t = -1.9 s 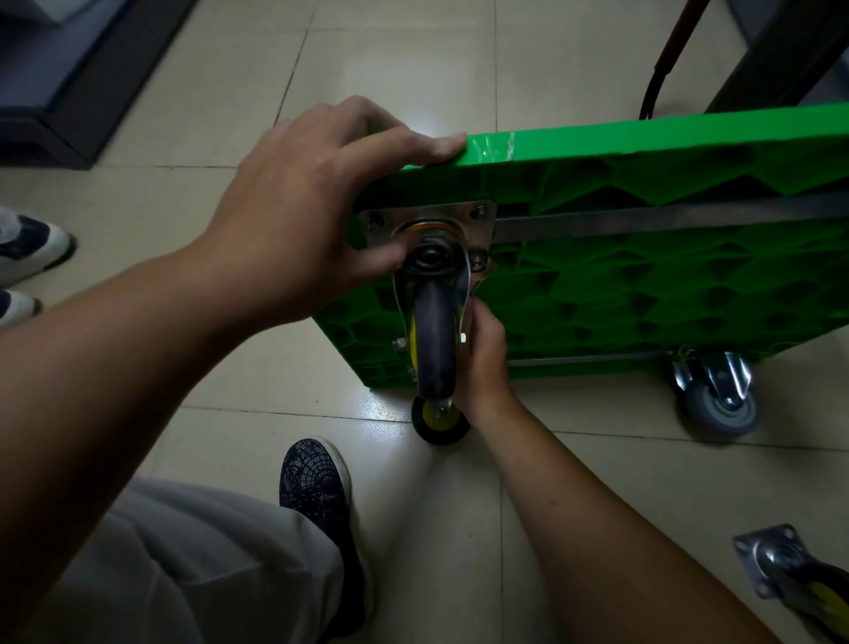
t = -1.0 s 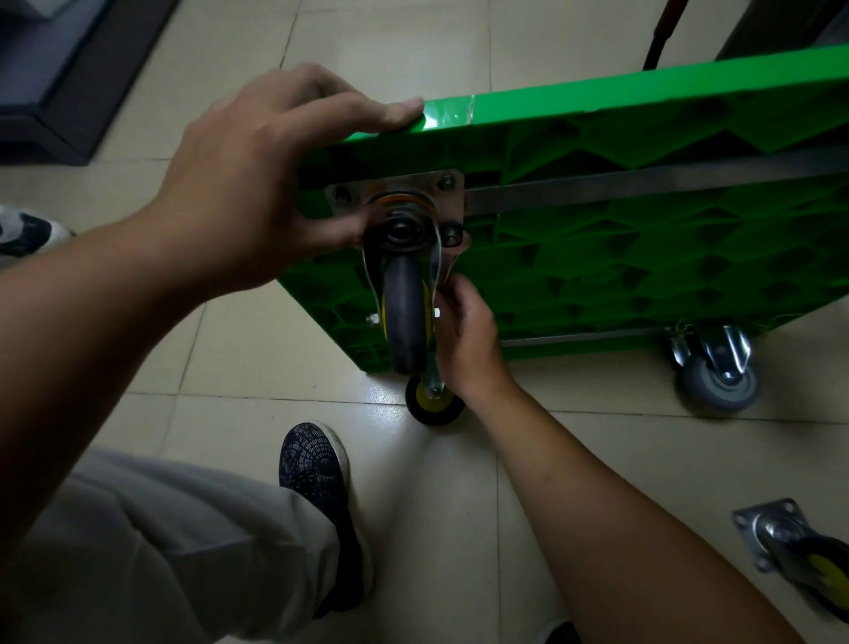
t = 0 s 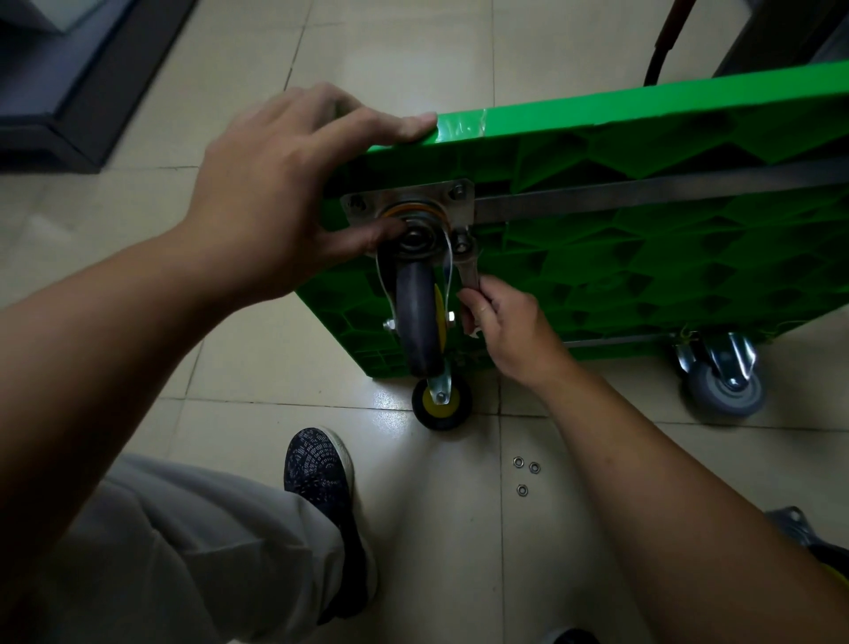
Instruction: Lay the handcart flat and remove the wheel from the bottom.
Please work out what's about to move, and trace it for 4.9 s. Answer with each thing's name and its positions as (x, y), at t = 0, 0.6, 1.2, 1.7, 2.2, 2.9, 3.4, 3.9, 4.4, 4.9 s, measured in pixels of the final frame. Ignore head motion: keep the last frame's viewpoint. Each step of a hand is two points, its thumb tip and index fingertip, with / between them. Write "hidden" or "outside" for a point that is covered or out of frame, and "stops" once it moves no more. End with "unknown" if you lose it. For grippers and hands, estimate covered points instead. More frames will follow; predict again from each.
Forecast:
silver open-end wrench: (470, 284) (523, 268) (581, 243) (501, 296) (478, 294) (505, 275) (561, 244) (500, 302) (487, 296) (481, 287)
left hand: (392, 215)/(409, 112) (400, 214)/(411, 115) (402, 227)/(423, 124) (402, 220)/(421, 119) (402, 215)/(419, 110) (405, 216)/(419, 112) (404, 225)/(422, 120) (406, 221)/(420, 113) (406, 215)/(419, 112) (406, 211)/(421, 106)
right hand: (465, 293)/(468, 316) (516, 271)/(537, 282) (591, 249)/(600, 263) (501, 306)/(490, 308) (480, 301)/(472, 304) (507, 277)/(518, 279) (566, 250)/(583, 248) (501, 308)/(505, 311) (487, 303)/(493, 306) (483, 292)/(486, 295)

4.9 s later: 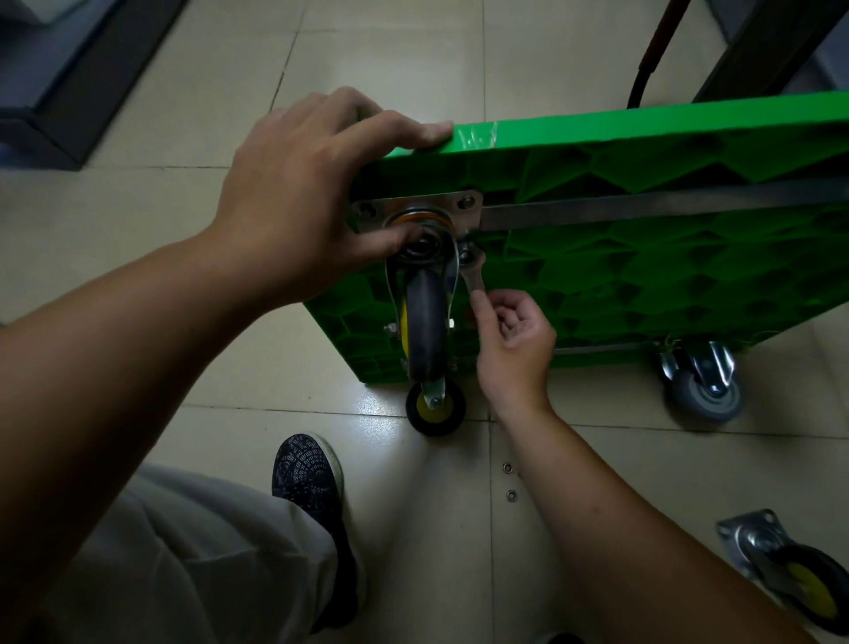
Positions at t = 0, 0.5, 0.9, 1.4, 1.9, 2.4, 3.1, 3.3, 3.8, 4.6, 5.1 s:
silver open-end wrench: (478, 295) (537, 243) (525, 295) (467, 303) (495, 284) (539, 243) (468, 311) (467, 303) (507, 274) (493, 306) (468, 298)
right hand: (479, 299)/(482, 303) (532, 242)/(565, 234) (523, 305)/(519, 308) (463, 310)/(467, 317) (496, 286)/(506, 295) (528, 246)/(558, 237) (464, 319)/(467, 329) (462, 308)/(467, 319) (505, 274)/(519, 280) (490, 312)/(493, 317) (468, 304)/(469, 316)

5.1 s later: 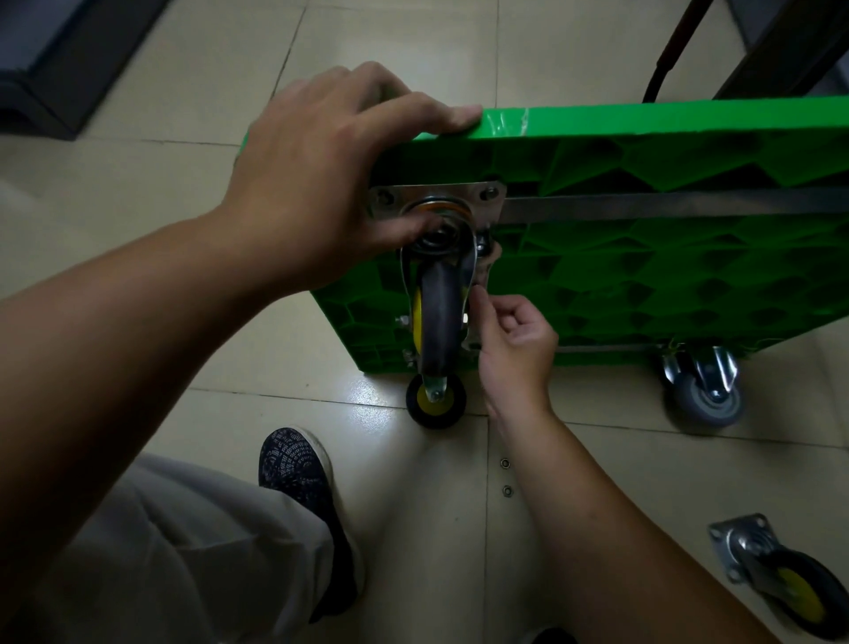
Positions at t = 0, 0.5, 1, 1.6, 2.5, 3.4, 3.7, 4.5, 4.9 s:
silver open-end wrench: (479, 292) (545, 234) (550, 285) (478, 292) (570, 252) (475, 288) (477, 288) (550, 278) (480, 304)
right hand: (479, 298)/(479, 311) (541, 217)/(575, 218) (544, 292)/(550, 296) (475, 295)/(480, 306) (564, 248)/(593, 244) (468, 293)/(473, 308) (471, 289)/(477, 306) (553, 279)/(549, 290) (477, 310)/(486, 321)

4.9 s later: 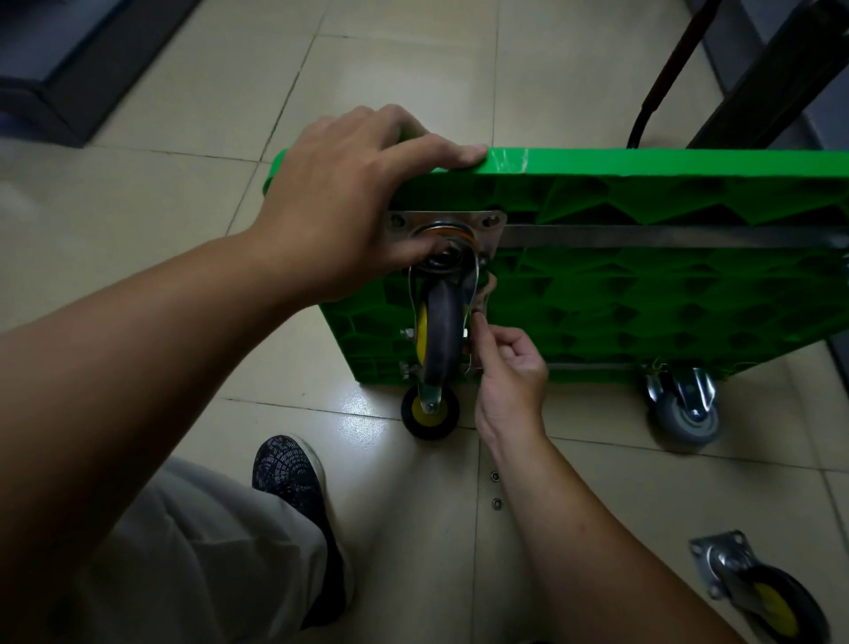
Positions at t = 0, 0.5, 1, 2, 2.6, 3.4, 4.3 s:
silver open-end wrench: (478, 319) (474, 315) (479, 308) (586, 270) (478, 316) (539, 264) (474, 306)
right hand: (475, 324)/(483, 334) (472, 317)/(482, 328) (477, 308)/(485, 321) (562, 266)/(591, 264) (475, 319)/(484, 333) (526, 265)/(562, 260) (470, 314)/(473, 309)

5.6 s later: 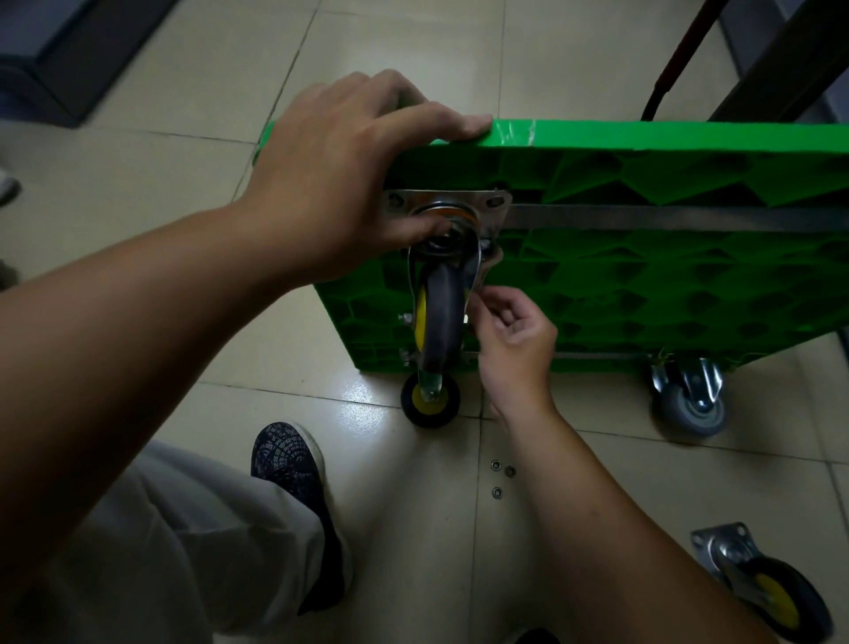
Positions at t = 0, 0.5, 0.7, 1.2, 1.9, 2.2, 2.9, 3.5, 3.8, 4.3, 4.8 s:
silver open-end wrench: (476, 295) (529, 264) (539, 239) (512, 303) (486, 295) (476, 297) (531, 252) (475, 347) (477, 451) (472, 486) (466, 524)
right hand: (469, 303)/(475, 297) (529, 268)/(535, 263) (547, 230)/(559, 215) (512, 307)/(517, 299) (486, 299)/(492, 292) (475, 299)/(481, 297) (525, 251)/(541, 248) (478, 340)/(475, 347) (475, 446)/(475, 438) unknown

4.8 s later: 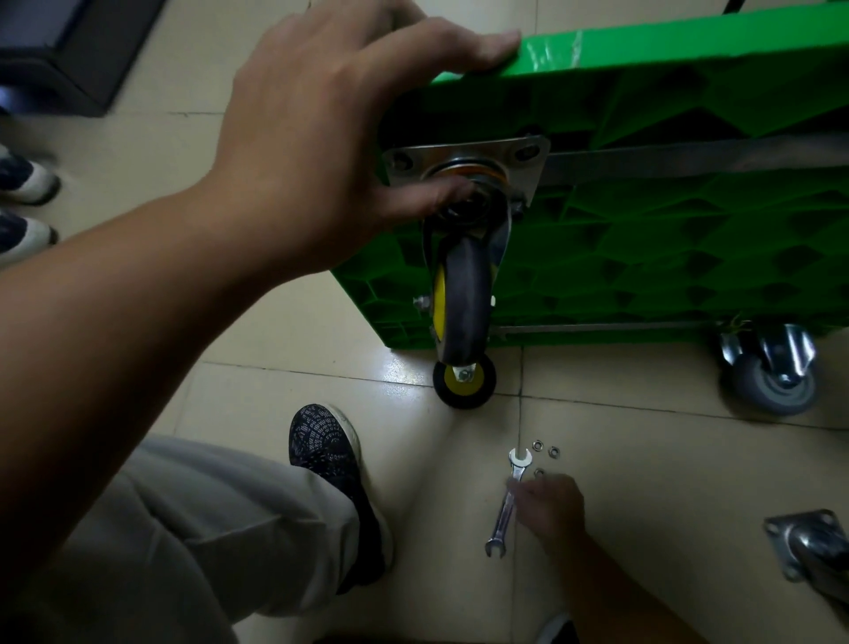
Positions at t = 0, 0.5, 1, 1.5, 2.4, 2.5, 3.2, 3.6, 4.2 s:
left hand: (476, 163)/(494, 21) (463, 181)/(496, 40) stops
right hand: (515, 467)/(516, 489) (550, 213)/(515, 256) (516, 214)/(499, 238) (503, 211)/(522, 230) (496, 210)/(495, 233) (505, 212)/(502, 234) (504, 224)/(514, 228) (488, 211)/(497, 233) (504, 216)/(520, 229)

